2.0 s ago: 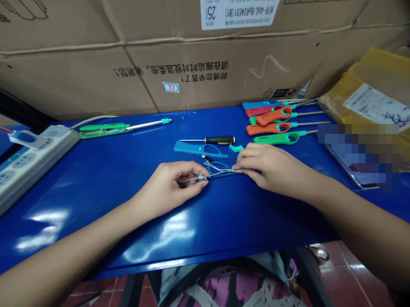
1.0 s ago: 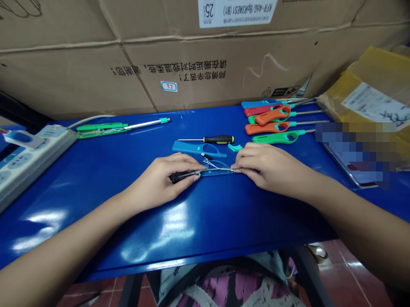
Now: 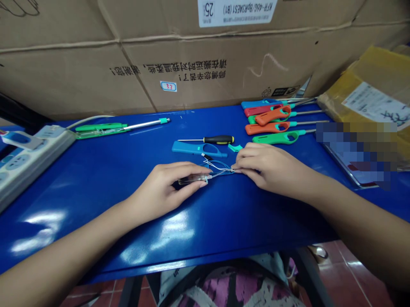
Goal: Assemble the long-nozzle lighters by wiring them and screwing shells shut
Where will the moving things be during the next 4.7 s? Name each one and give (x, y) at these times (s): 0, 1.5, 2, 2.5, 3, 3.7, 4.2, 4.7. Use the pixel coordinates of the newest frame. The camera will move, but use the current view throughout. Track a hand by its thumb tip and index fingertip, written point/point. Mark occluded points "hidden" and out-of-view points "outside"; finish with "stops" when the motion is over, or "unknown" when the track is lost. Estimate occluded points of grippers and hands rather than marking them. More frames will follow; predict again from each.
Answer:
left hand: (205, 184)/(214, 174) (199, 177)/(211, 172) (200, 177)/(209, 171) (197, 177)/(212, 169) (199, 174)/(206, 169) (197, 181)/(207, 181) (199, 182)/(210, 179) (198, 184)/(214, 178)

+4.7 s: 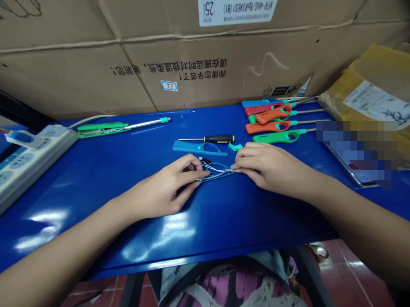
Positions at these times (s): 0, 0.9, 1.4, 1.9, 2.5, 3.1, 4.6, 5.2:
left hand: (199, 183)/(215, 176) (198, 180)/(206, 175) (197, 178)/(210, 175) (197, 177)/(207, 173) (194, 177)/(210, 172) (188, 172)/(203, 168) (187, 158)/(201, 158) (206, 156)/(215, 158)

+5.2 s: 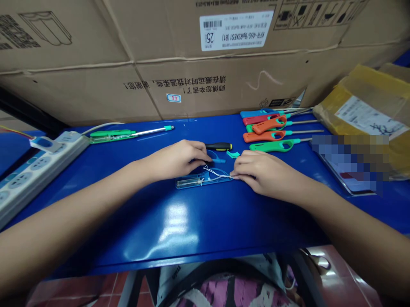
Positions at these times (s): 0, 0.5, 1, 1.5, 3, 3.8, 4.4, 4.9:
small black piezo igniter: (209, 164) (208, 173) (208, 174) (210, 175) (216, 175) stops
teal plastic trigger: (233, 154) (233, 154) (233, 154) (233, 154) (233, 154) (234, 159) (229, 160) (229, 162)
left hand: (205, 163)/(214, 165) (204, 173)/(212, 170) (205, 176)/(213, 171) (207, 174)/(211, 171) (201, 223)/(211, 183) (211, 221)/(220, 186) (211, 220)/(218, 187) (211, 217)/(219, 186)
right hand: (236, 175)/(238, 181) (235, 174)/(237, 180) (235, 175)/(236, 181) (236, 174)/(237, 181) (237, 176)/(232, 175) (233, 163)/(232, 157) (228, 160)/(225, 160) (229, 156)/(232, 157)

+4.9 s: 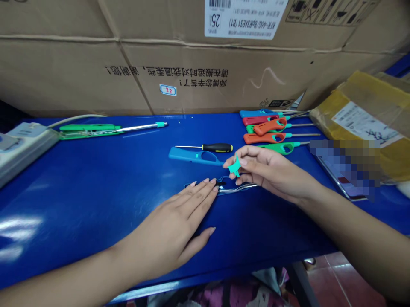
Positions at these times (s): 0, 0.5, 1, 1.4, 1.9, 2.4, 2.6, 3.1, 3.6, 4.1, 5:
open blue lighter body with wires and metal nozzle: (227, 185) (227, 186) (220, 189) (220, 188) (218, 187) (222, 187) (221, 188) (221, 187) (221, 185) (219, 184) (217, 184)
teal plastic trigger: (235, 167) (237, 162) (214, 191) (213, 192) (225, 204) (232, 184) (230, 184) (229, 184) (225, 181) stops
left hand: (212, 231)/(221, 193) (210, 228)/(221, 189) (211, 196)/(212, 197) (209, 196)/(210, 196) (214, 206)/(214, 205) (204, 201)/(213, 187) stops
right hand: (236, 161)/(238, 162) (238, 162)/(230, 158) (229, 196)/(201, 190) (226, 198)/(205, 192) (229, 211)/(220, 205) (235, 187)/(230, 182) (232, 188)/(227, 184) (232, 181)/(235, 185) (233, 182)/(234, 188) (231, 178)/(235, 182) (227, 180)/(231, 185)

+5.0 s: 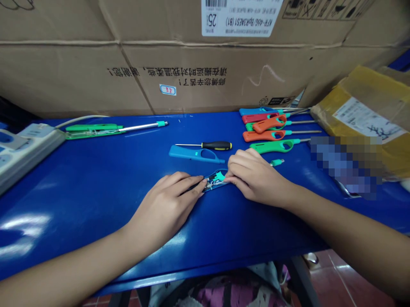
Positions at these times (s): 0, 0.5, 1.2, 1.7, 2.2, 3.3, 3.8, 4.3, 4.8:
left hand: (202, 196)/(210, 184) (201, 195)/(209, 183) (203, 198)/(211, 186) (203, 198)/(211, 186) (203, 199)/(211, 188) (201, 200)/(211, 188) (201, 200)/(210, 188) (189, 199)/(218, 188) (188, 199)/(216, 187)
right hand: (225, 177)/(230, 182) (223, 177)/(225, 177) (225, 180)/(224, 180) (224, 181)/(224, 182) (227, 181)/(223, 185) (234, 179)/(233, 186) (234, 187)/(234, 184) (231, 184)/(234, 184) (245, 176)/(245, 181)

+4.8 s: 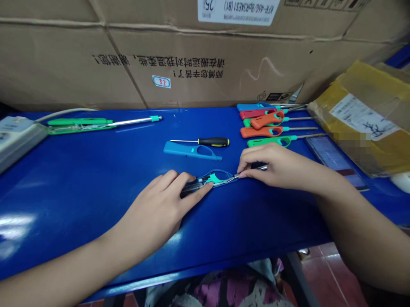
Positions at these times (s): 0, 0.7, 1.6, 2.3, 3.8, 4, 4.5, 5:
left hand: (183, 197)/(213, 185) (184, 197)/(212, 184) (184, 191)/(211, 182) (183, 176)/(192, 173) (197, 201)/(215, 181) (199, 201)/(215, 183) stops
right hand: (242, 173)/(242, 179) (240, 174)/(235, 176) (242, 175)/(238, 181) (230, 174)/(236, 176) (232, 175)/(238, 178) (232, 176)/(238, 178) (227, 177)/(236, 176) (231, 176)/(235, 177)

